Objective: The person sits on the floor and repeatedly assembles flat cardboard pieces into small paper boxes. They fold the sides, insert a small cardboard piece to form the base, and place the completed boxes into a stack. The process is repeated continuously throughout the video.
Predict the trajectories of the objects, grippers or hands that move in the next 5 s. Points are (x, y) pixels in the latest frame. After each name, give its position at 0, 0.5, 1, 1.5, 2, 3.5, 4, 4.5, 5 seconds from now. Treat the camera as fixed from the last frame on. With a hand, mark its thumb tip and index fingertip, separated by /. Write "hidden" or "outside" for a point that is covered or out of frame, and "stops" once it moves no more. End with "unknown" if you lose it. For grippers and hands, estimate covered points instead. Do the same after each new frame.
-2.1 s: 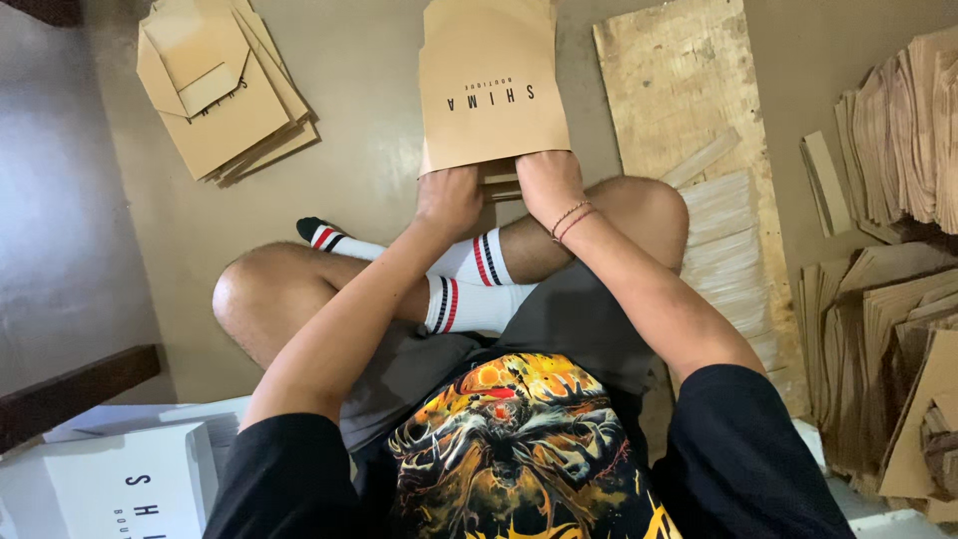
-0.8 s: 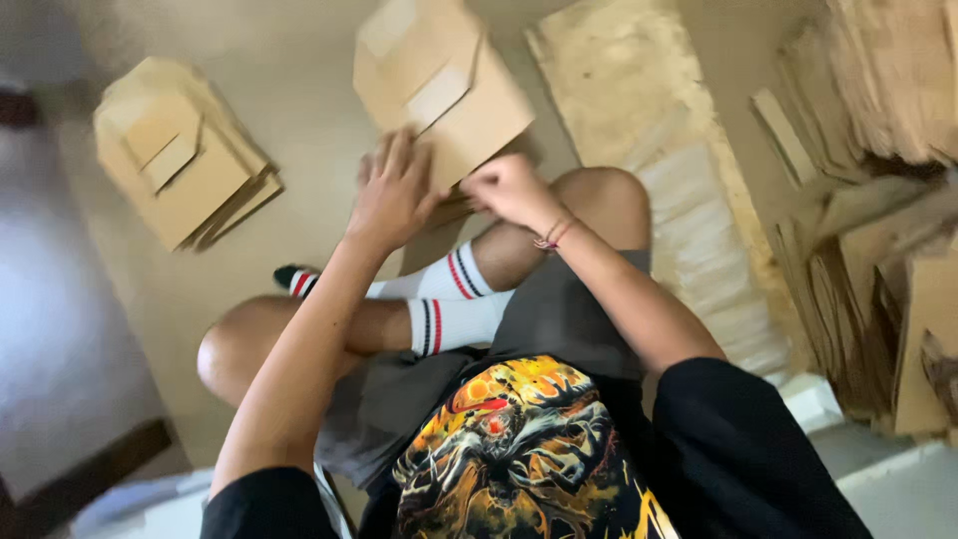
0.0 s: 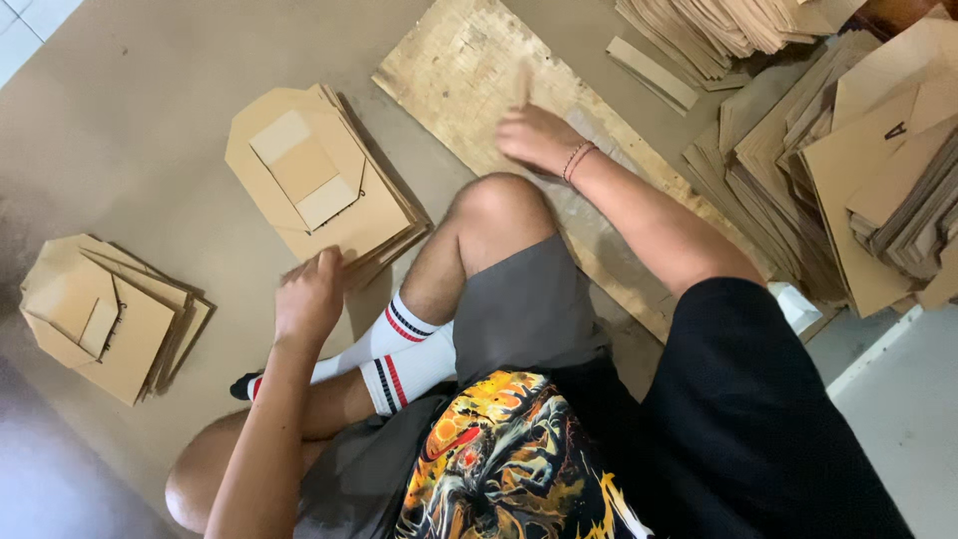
brown SHIMA paper bag: (317, 177) (286, 178) (311, 177) (309, 175) (298, 181) (108, 324) (96, 315) stops
brown SHIMA paper bag: (265, 174) (265, 174) (265, 174) (265, 174) (265, 174) (265, 174) (265, 174) (308, 179) (277, 176)
glued cardboard strip: (524, 93) (365, 202) hidden hidden hidden hidden hidden hidden hidden
glued cardboard strip: hidden hidden hidden hidden hidden hidden hidden (550, 122) (383, 178)
left hand: (342, 267)/(333, 257) (299, 246)/(297, 222) (320, 257)/(323, 257) (347, 261)/(352, 258) (343, 265)/(331, 261) (96, 372)/(115, 375) (316, 269)/(289, 245) (351, 274)/(340, 244) (320, 252)/(319, 251)
right hand: (499, 150)/(505, 159) (428, 173)/(396, 167) (390, 228)/(394, 219) (351, 218)/(360, 224) (342, 255)/(340, 235) (496, 134)/(491, 141) (515, 187)/(508, 175) (524, 185)/(516, 175) (452, 167)/(430, 147)

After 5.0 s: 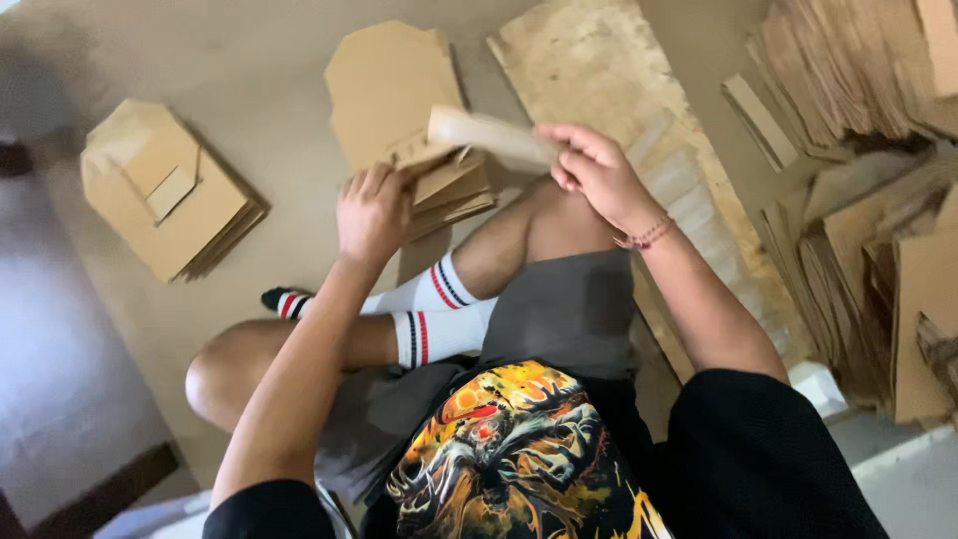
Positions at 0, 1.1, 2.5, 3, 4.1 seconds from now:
brown SHIMA paper bag: (392, 102) (410, 112) (373, 105) (406, 104) (385, 92)
glued cardboard strip: (647, 142) (647, 142) (647, 142) hidden (476, 148)
left hand: (402, 191)/(401, 189) (414, 202)/(415, 205) (366, 181)/(335, 159) (423, 220)/(404, 178) (395, 173)/(396, 164)
right hand: (567, 146)/(551, 120) (443, 183)/(449, 187) (432, 149)/(433, 152) (595, 142)/(592, 141) (544, 144)/(520, 121)

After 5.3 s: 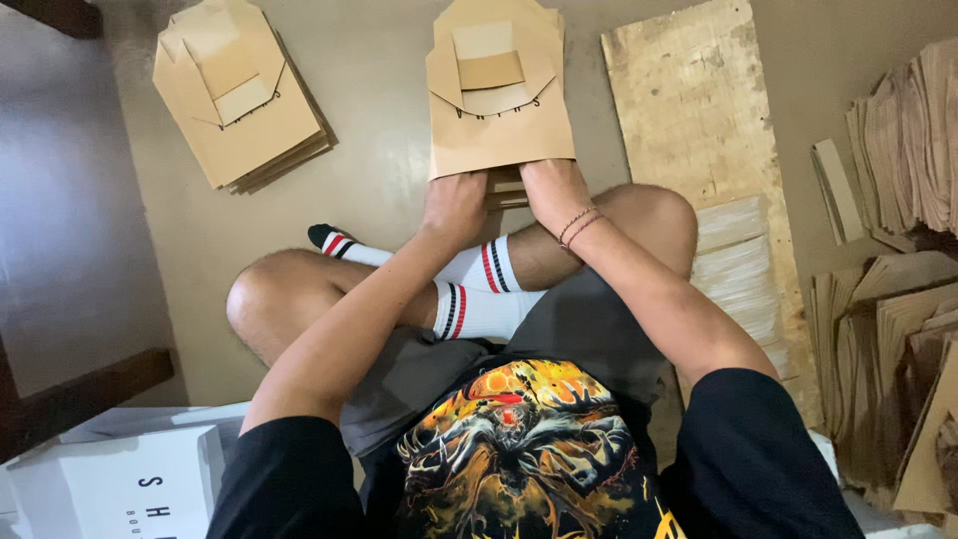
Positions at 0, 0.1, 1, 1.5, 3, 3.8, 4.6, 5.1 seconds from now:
brown SHIMA paper bag: (497, 93) (496, 90) (465, 98) (287, 61) (222, 81) stops
brown SHIMA paper bag: (520, 157) (520, 157) (520, 157) (520, 157) (540, 98) (516, 72) (493, 78) (482, 79)
glued cardboard strip: hidden hidden hidden hidden (744, 140) (531, 169) hidden hidden
left hand: (479, 191)/(484, 188) (478, 196)/(474, 193) (461, 159)/(402, 88) (220, 159)/(206, 106) (468, 179)/(481, 169) (507, 150)/(506, 149) (469, 185)/(476, 167) (474, 176)/(463, 172)
right hand: (529, 174)/(529, 178) (529, 169)/(529, 174) (529, 150)/(541, 99) (625, 163)/(640, 166) (753, 167)/(751, 156) (526, 179)/(539, 177) (531, 161)/(534, 167) (505, 178)/(524, 165)

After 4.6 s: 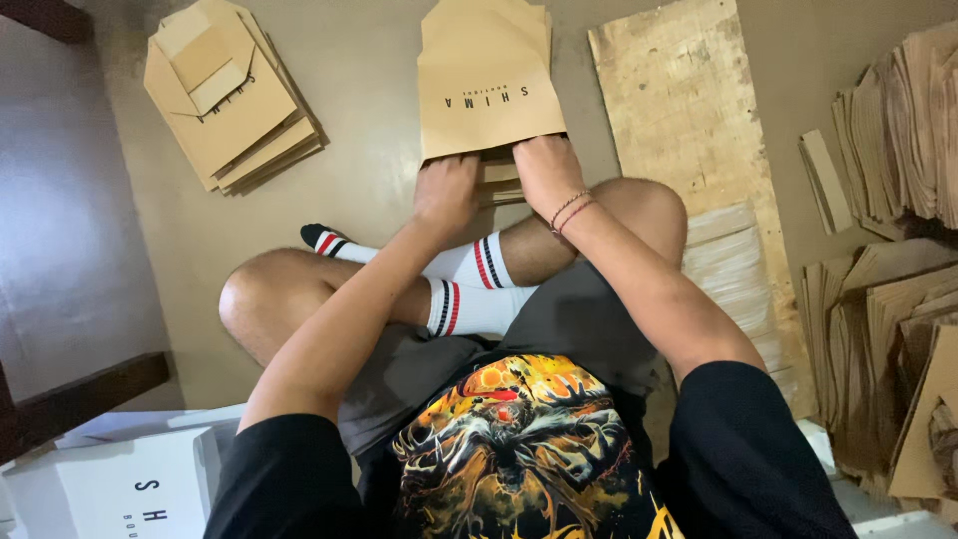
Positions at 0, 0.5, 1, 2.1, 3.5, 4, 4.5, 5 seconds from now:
brown SHIMA paper bag: (488, 82) (477, 84) (476, 80) (477, 77) (492, 111) (491, 88) (509, 79) (505, 86)
glued cardboard strip: hidden hidden hidden hidden hidden hidden (733, 219) (719, 172)
left hand: (466, 188)/(473, 170) (472, 179)/(460, 175) (466, 174)/(455, 165) (462, 175)/(456, 160) (440, 139)/(446, 107) (491, 195)/(471, 145) (461, 183)/(471, 163) (466, 181)/(463, 159)
right hand: (527, 163)/(530, 169) (502, 180)/(521, 167) (517, 163)/(522, 163) (509, 169)/(511, 145) (537, 115)/(538, 118) (575, 163)/(582, 160) (666, 229)/(662, 223) (671, 226)/(665, 218)

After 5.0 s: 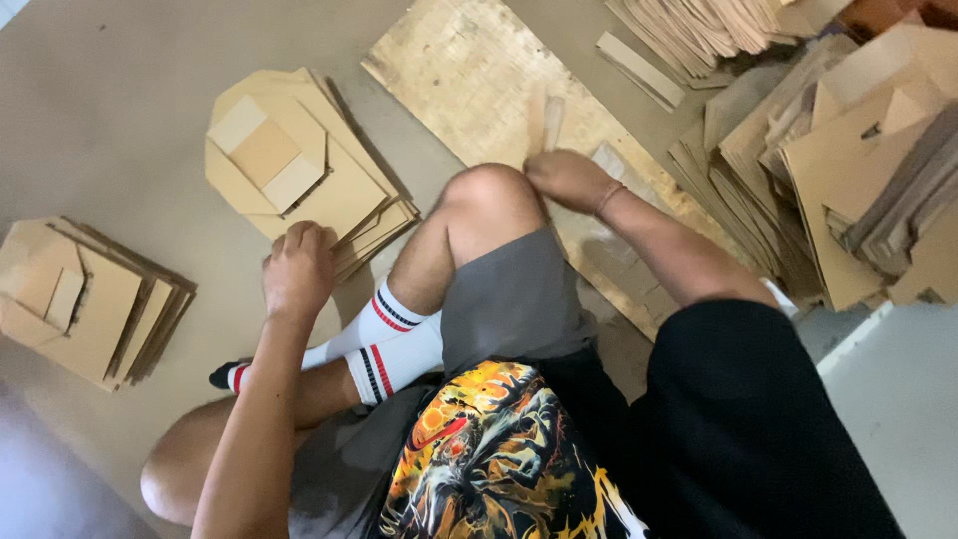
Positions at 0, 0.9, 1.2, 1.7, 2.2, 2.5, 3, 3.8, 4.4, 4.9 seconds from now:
brown SHIMA paper bag: (295, 162) (279, 155) (277, 154) (275, 160) (260, 160) (245, 172) (245, 219) hidden hidden hidden
brown SHIMA paper bag: (123, 224) (123, 224) (123, 224) (123, 224) (123, 224) (123, 224) (123, 224) (123, 224) (310, 148) (202, 159)
glued cardboard strip: (554, 123) (515, 145) (515, 145) (515, 145) (515, 145) (515, 145) hidden hidden (519, 130) (369, 178)
left hand: (333, 250)/(318, 233) (327, 229)/(331, 219) (321, 245)/(322, 235) (321, 259)/(318, 251) (313, 241)/(295, 240) (246, 248)/(256, 226) (283, 277)/(281, 282) (224, 295)/(191, 284) (343, 256)/(322, 212) (300, 221)/(300, 206)
right hand: (525, 188)/(521, 182) (360, 227)/(363, 212) (371, 219)/(383, 222) (357, 209)/(365, 214) (348, 233)/(322, 224) (310, 183)/(295, 104) (314, 257)/(304, 247) (545, 172)/(552, 165) (529, 170)/(541, 174) (443, 168)/(415, 151)

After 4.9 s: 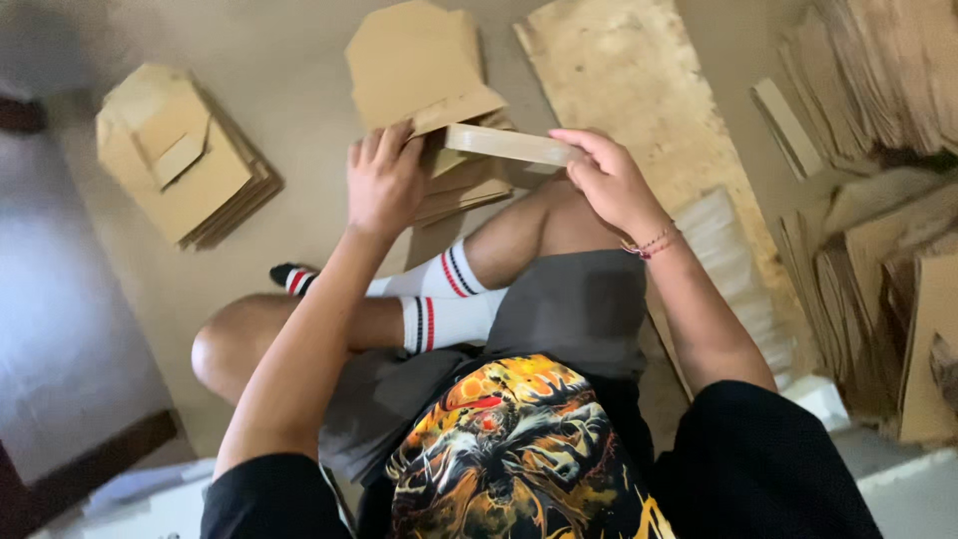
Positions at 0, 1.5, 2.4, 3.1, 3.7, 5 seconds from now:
brown SHIMA paper bag: (419, 75) (364, 111) (320, 103) (471, 98) (474, 94) (378, 95)
glued cardboard strip: hidden hidden hidden (713, 203) (680, 136) hidden
left hand: (417, 162)/(423, 147) (427, 203)/(417, 194) (381, 154)/(357, 130) (430, 208)/(419, 163) (426, 185)/(421, 175) (418, 188)/(421, 189)
right hand: (573, 160)/(553, 134) (430, 206)/(468, 182) (458, 134)/(449, 135) (647, 235)/(643, 225) (668, 162)/(673, 158) (461, 168)/(465, 175)

